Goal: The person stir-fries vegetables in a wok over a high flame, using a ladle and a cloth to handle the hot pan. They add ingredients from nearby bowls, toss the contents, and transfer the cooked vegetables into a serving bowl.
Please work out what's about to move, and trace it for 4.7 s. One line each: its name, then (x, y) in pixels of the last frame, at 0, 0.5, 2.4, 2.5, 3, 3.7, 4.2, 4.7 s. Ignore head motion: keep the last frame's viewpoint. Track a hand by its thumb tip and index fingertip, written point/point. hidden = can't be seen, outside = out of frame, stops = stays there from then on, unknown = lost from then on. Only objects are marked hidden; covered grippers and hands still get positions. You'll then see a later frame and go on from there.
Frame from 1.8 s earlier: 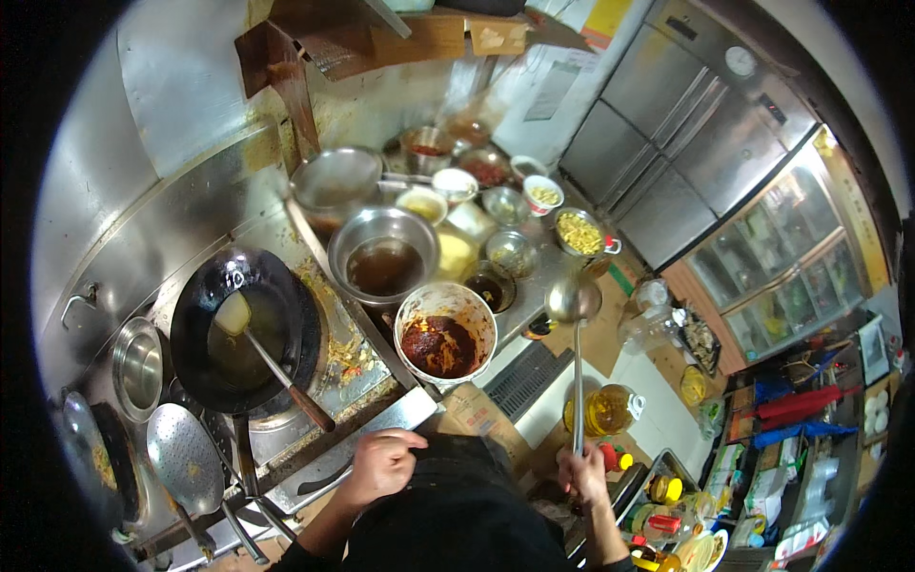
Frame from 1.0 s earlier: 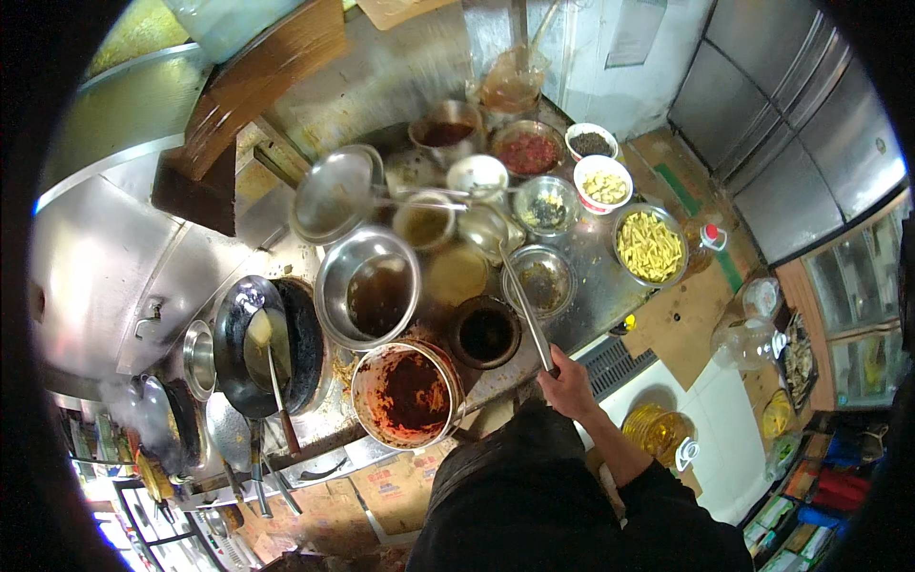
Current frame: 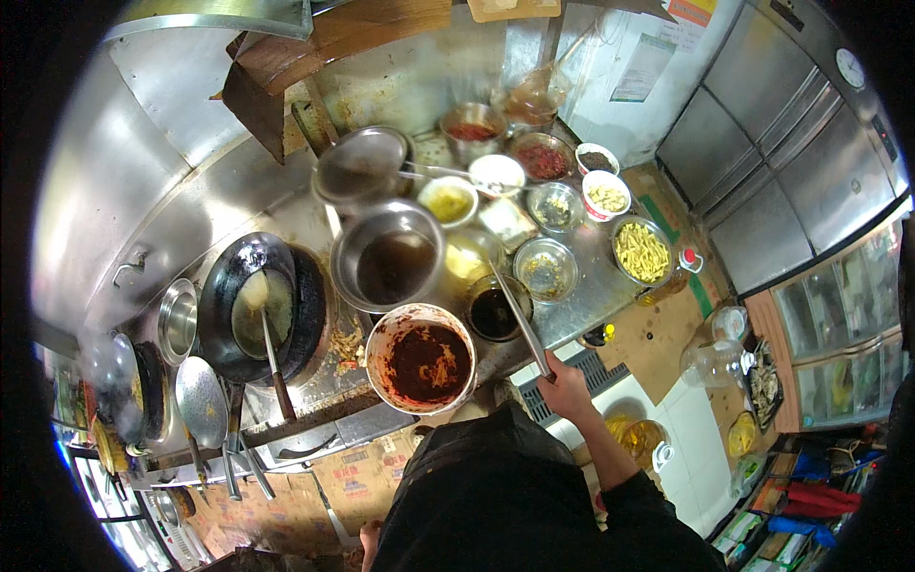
long steel ladle with wooden grip: (505, 290) (557, 286) (544, 353) (542, 357) (535, 354) (416, 294) (249, 394) (183, 429)
left hand: (383, 524)/(382, 523) (393, 519)/(391, 516) (382, 496)/(382, 496) (380, 494)/(382, 494) (392, 499)/(391, 495) (466, 527)/(468, 531) (440, 558)/(441, 558) outside/(394, 567)
right hand: (543, 376)/(544, 350) (580, 381)/(576, 365) (583, 463)/(583, 433) (579, 464)/(580, 434) (577, 451)/(573, 427) (566, 363)/(567, 360) (352, 417)/(327, 418) (225, 437)/(216, 443)

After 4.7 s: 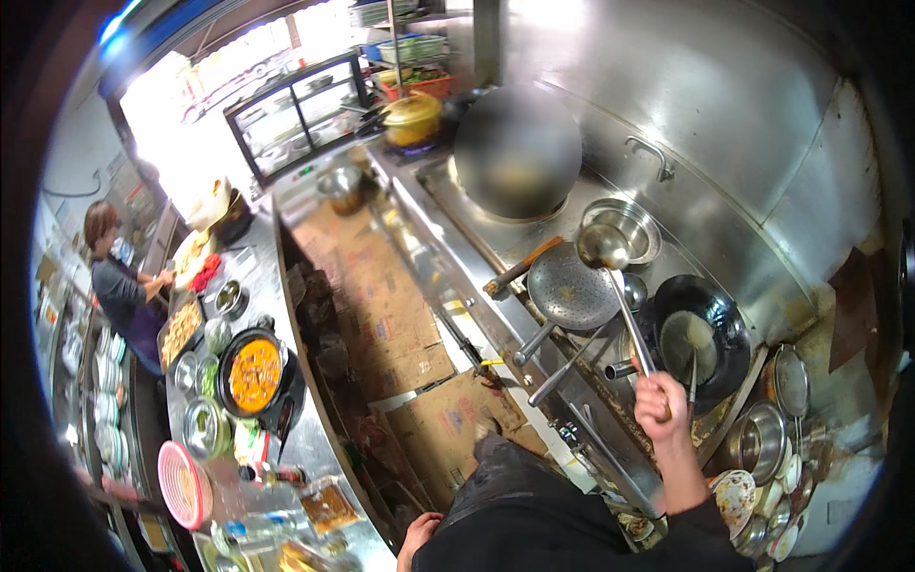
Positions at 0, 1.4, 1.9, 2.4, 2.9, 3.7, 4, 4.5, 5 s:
long steel ladle with wooden grip: (625, 307) (508, 183) (505, 189) (503, 178) (509, 189) (525, 173) (506, 171) (483, 181) (495, 182)
large black wok with loop handles: (518, 152) (518, 152) (518, 152) (518, 152) (518, 152) (518, 152) (518, 152) (498, 165) (499, 169)
left hand: (439, 526)/(442, 521) (367, 308)/(372, 321) (398, 295)/(401, 303) (448, 321)/(450, 322) (435, 308)/(436, 310) (417, 224)/(423, 225) (465, 190)/(470, 197) (473, 186)/(473, 188) (468, 183)/(468, 184)
right hand: (650, 374)/(633, 360) (515, 223)/(519, 209) (489, 217)/(500, 204) (478, 207)/(493, 197) (500, 231)/(508, 215) (515, 201)/(528, 197) (511, 204)/(516, 190) (486, 215)/(495, 206) (494, 226)/(502, 210)

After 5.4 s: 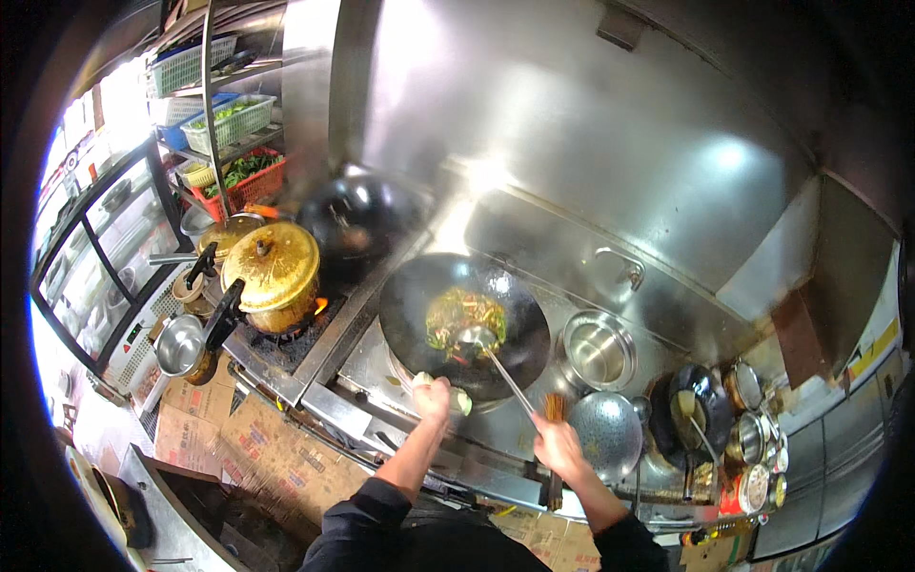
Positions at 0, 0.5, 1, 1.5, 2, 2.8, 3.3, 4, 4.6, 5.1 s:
long steel ladle with wooden grip: (503, 373) (516, 347) (499, 323) (494, 380) (511, 401) (521, 355) (492, 367) (497, 388) (524, 398) (504, 356)
folded pale cloth: (443, 392) (442, 395) (448, 397) (440, 393) (438, 420) (439, 399) stops
stir-fried vegetables: (465, 319) (457, 321) (462, 329) (463, 346) (488, 302) (466, 332) (455, 333) (456, 329) (458, 342) (465, 331)
left hand: (437, 375)/(434, 373) (446, 384)/(447, 390) (452, 386)/(452, 395) (444, 381)/(442, 377) (429, 396)/(429, 395) (431, 513)/(422, 511) (447, 524)/(444, 510) (444, 383)/(439, 380) (436, 382)/(433, 388) (438, 394)/(444, 406)
right hand: (540, 438)/(532, 416) (550, 404)/(551, 382) (516, 373)/(520, 353) (549, 441)/(541, 418) (537, 481)/(542, 458) (525, 416)/(532, 397) (533, 438)/(534, 411) (554, 457)/(550, 432) (530, 479)/(541, 456) (515, 398)/(523, 376)

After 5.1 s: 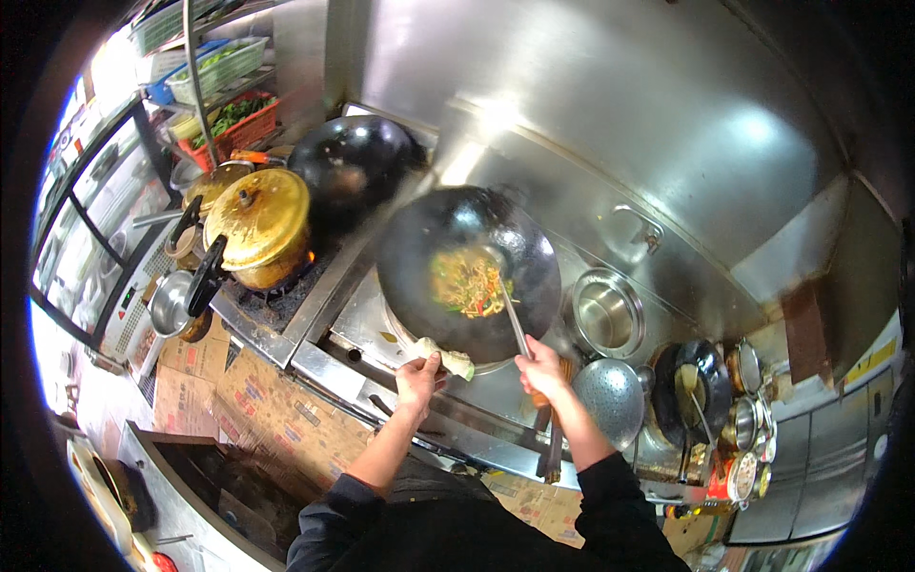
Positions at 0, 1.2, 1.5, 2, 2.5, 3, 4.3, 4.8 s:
long steel ladle with wooden grip: (510, 312) (495, 342) (513, 358) (514, 312) (534, 305) (511, 331) (462, 325) (301, 383)
large black wok with loop handles: (469, 275) (466, 289) (470, 296) (468, 275) stops
folded pale cloth: (442, 357) (439, 394) (447, 366) (448, 352) (458, 356) (450, 354) (433, 358) (433, 358)
left hand: (437, 353)/(443, 365) (428, 373)/(426, 367) (442, 350)/(439, 351) (448, 339)/(448, 343) (456, 345)/(452, 346) (449, 340)/(444, 336) (465, 401)/(468, 390) (337, 485)/(338, 458)
right hand: (520, 359)/(530, 335) (522, 427)/(522, 390) (550, 432)/(547, 398) (541, 373)/(542, 345) (527, 355)/(538, 333) (532, 398)/(536, 369) (476, 445)/(470, 425) (487, 307)/(476, 285)

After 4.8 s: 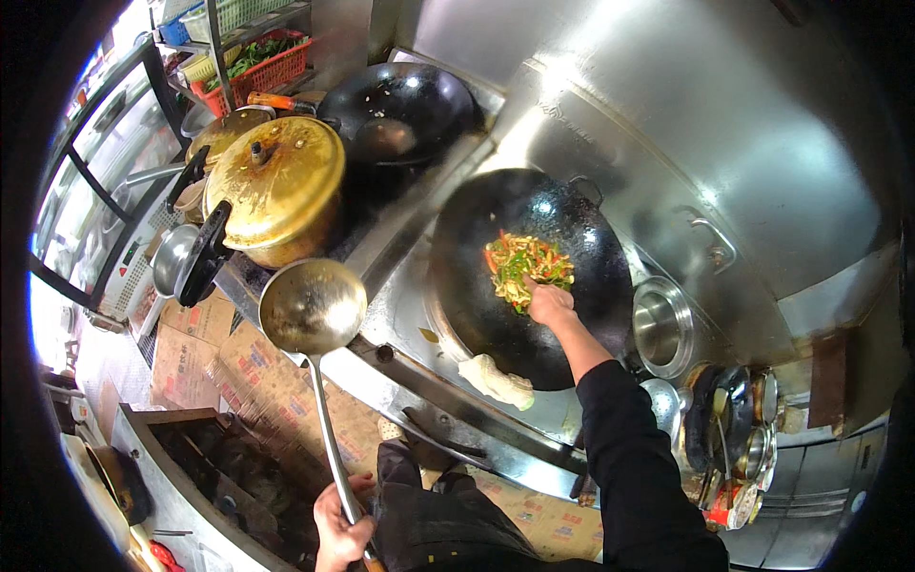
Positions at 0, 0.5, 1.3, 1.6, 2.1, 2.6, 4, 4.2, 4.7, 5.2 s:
long steel ladle with wooden grip: (320, 400) (357, 366) (449, 408) (397, 450) (490, 327) (591, 301) (604, 364) (607, 316) (571, 313) (589, 370)
large black wok with loop handles: (529, 279) (529, 279) (529, 279) (529, 279) (529, 279) (536, 279) (551, 333) (533, 278) (543, 286) (536, 292)
folded pale cloth: (496, 380) (496, 380) (496, 380) (496, 380) (496, 380) (497, 369) (490, 433) (483, 359) (495, 366) (487, 363)
stir-fried vegetables: (528, 269) (528, 269) (528, 269) (528, 269) (528, 269) (528, 269) (544, 269) (513, 268) (516, 275) (506, 283)
left hand: (368, 523)/(368, 491) (395, 499)/(402, 473) (472, 500)/(474, 473) (449, 518)/(437, 504) (504, 459)/(500, 435) (489, 365)/(493, 383) (490, 396)/(487, 397) (479, 341)/(474, 351) (498, 352)/(493, 352) (487, 345)/(483, 342)

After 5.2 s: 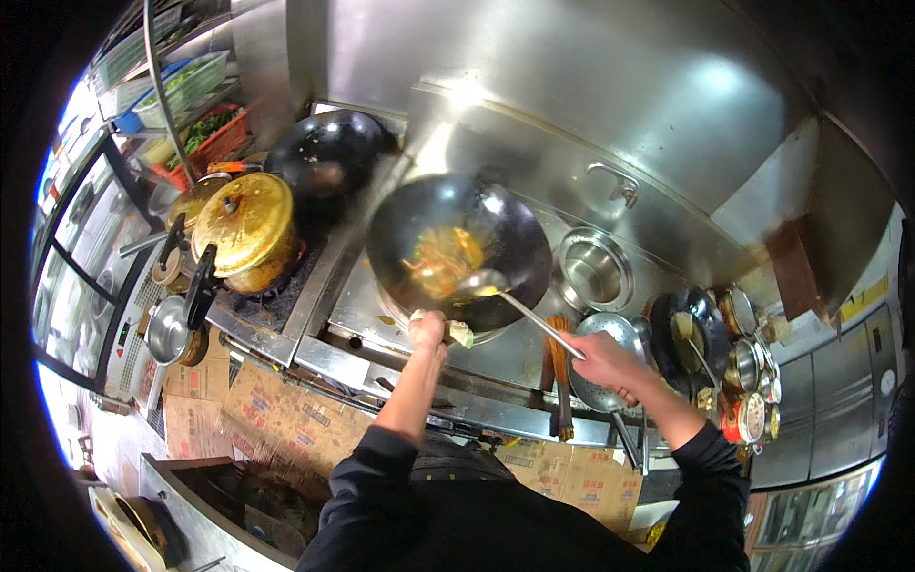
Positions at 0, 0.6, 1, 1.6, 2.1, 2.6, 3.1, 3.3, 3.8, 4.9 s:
long steel ladle with wooden grip: (522, 309) (540, 289) (542, 298) (524, 352) (510, 385) (483, 389) (246, 500) (235, 546) (241, 563) (227, 561)
large black wok with loop handles: (459, 255) (478, 272) (514, 270) (483, 315) (451, 364) (423, 398) (310, 448) stops
folded pale cloth: (445, 329) (445, 340) (444, 372) (428, 412) (399, 474) (411, 456) hidden hidden hidden hidden
stir-fried vegetables: (446, 262) (465, 256) (479, 239) (468, 298) (434, 352) (426, 346) (203, 480) (212, 539) (243, 564) (243, 559)
left hand: (441, 315)/(439, 314) (434, 324)/(435, 321) (456, 366)/(426, 348) (416, 394)/(415, 396) (387, 462)/(384, 464) (403, 447)/(402, 443) (301, 542)/(302, 538) outside/(298, 571) (299, 571)/(297, 570) (274, 568)/outside
right hand: (584, 364)/(565, 336) (572, 355)/(568, 320) (534, 340)/(533, 324) (536, 393)/(538, 398) (543, 411)/(525, 400) (540, 423)/(515, 405) (323, 533)/(301, 509) (269, 548)/(260, 534) (260, 554)/(247, 545) (266, 558)/(243, 553)

